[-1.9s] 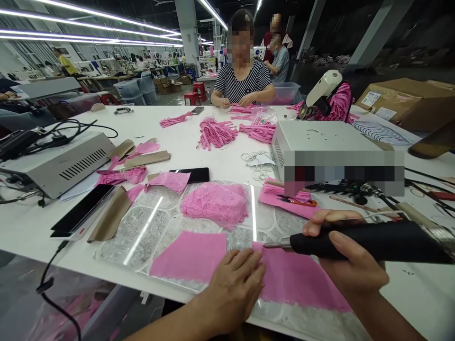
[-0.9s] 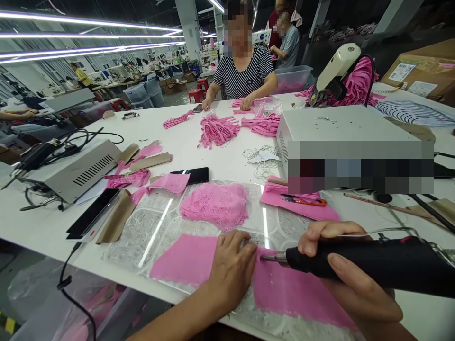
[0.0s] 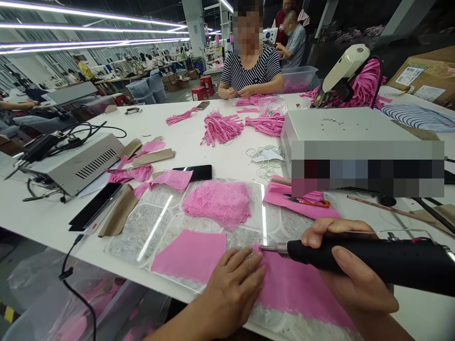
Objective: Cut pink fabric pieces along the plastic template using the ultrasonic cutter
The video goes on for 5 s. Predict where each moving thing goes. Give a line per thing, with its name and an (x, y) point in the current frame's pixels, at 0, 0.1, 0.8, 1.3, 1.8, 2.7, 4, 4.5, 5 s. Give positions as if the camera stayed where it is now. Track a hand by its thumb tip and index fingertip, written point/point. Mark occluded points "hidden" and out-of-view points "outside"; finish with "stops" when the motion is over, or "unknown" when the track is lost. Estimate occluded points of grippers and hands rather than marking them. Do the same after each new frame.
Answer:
black handheld ultrasonic cutter: (361, 259) (355, 257) (348, 253) (349, 252) (344, 255) (349, 262) (408, 276) (398, 274) (429, 282)
left hand: (260, 282)/(270, 272) (260, 282)/(269, 270) (262, 285)/(267, 270) (259, 285)/(267, 273) (257, 307)/(263, 290) (254, 316)/(263, 303) (256, 271)/(264, 258) stops
right hand: (334, 244)/(336, 234) (331, 243)/(333, 232) (322, 240)/(324, 230) (319, 238)/(322, 232) (335, 251)/(329, 237) (337, 254)/(329, 241) (371, 257)/(372, 245) (361, 257)/(363, 248) (405, 270)/(407, 258)

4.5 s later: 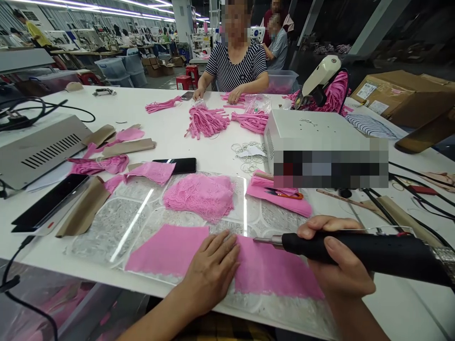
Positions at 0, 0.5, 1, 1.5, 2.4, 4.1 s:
black handheld ultrasonic cutter: (352, 250) (372, 254) (411, 261) (416, 266) outside outside
left hand: (235, 260)/(242, 249) (235, 260)/(243, 248) (240, 263)/(250, 255) (279, 275)/(281, 256) (300, 302)/(300, 269) (322, 332)/(322, 292)
right hand: (325, 239)/(327, 231) (356, 247)/(358, 237) (391, 249)/(400, 242) (390, 255)/(392, 243) (444, 281)/(446, 269) outside

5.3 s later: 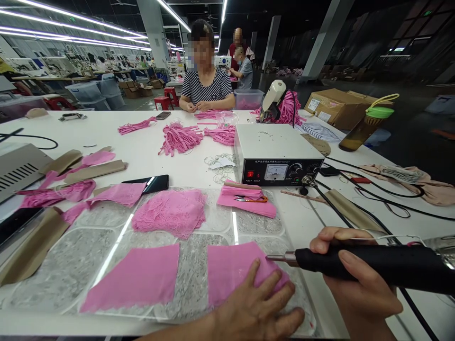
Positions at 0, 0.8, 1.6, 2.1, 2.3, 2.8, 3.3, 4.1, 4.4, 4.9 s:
black handheld ultrasonic cutter: (366, 263) (372, 262) (433, 304) (433, 311) (428, 307) (415, 302) (390, 286) (373, 288) stops
left hand: outside/(302, 311) (296, 338)/(293, 295) (270, 297)/(281, 284) (270, 292)/(280, 277) (270, 293)/(280, 277) (270, 293)/(280, 276) (256, 253)/(262, 258) (264, 254)/(265, 259) stops
right hand: (341, 250)/(339, 240) (347, 250)/(349, 240) (399, 281)/(391, 270) (409, 290)/(400, 275) (410, 291)/(401, 276) (394, 283)/(391, 278) (375, 269)/(380, 261) (364, 277)/(360, 262) (362, 278)/(358, 263) (364, 279)/(363, 265)

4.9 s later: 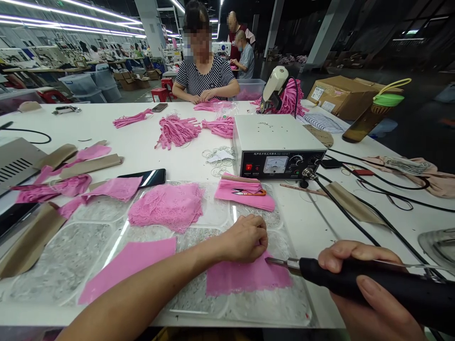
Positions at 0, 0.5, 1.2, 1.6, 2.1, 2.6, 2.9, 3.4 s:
black handheld ultrasonic cutter: (371, 283) (355, 299) (377, 298) (377, 284) (374, 282) (381, 295) (380, 290) (362, 272)
left hand: (262, 247)/(262, 251) (262, 248)/(264, 252) (263, 247)/(266, 250) (262, 246)/(265, 249) (263, 246)/(266, 250) (255, 254)/(259, 250) (240, 266)/(249, 252) (251, 280)/(257, 256)
right hand: (363, 275)/(363, 260) (347, 288)/(346, 277) (385, 293)/(384, 281) (376, 281)/(375, 265) (363, 273)/(368, 265) (381, 286)/(387, 274) (381, 282)/(385, 269) (353, 262)/(359, 252)

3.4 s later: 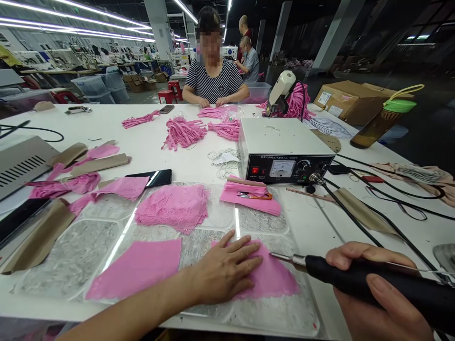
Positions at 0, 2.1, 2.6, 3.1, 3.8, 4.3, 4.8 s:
pink lace-backed fabric piece: (259, 273) (248, 295) (225, 298) (120, 303) (87, 310) (105, 299) (97, 291)
left hand: (256, 285)/(262, 260) (253, 260)/(261, 253) (261, 256)/(261, 262) (138, 249)/(144, 247) (82, 308)/(83, 314) (89, 318)/(103, 298) (94, 276)/(100, 280)

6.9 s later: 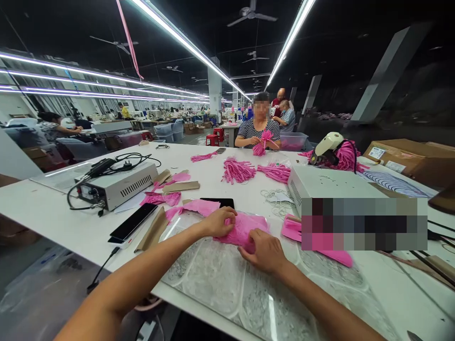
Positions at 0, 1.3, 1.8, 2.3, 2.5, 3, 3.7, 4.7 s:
thin pink lace piece: (240, 232) (235, 278) (233, 282) (228, 284) (226, 289) (229, 283) stops
thin pink lace piece: hidden hidden hidden hidden hidden (227, 230) (255, 226) (321, 306)
left hand: (233, 226)/(234, 228) (207, 267)/(211, 273) (204, 280)/(204, 284) (194, 282)/(198, 285) (197, 281)/(208, 276) (223, 245)/(225, 240) (249, 222)/(246, 217) (292, 303)/(297, 295)
right hand: (242, 246)/(248, 244) (266, 301)/(252, 303) (264, 302)/(249, 304) (255, 309)/(246, 310) (255, 295)/(249, 299) (231, 232)/(227, 235) (267, 211)/(263, 212) (359, 304)/(358, 312)

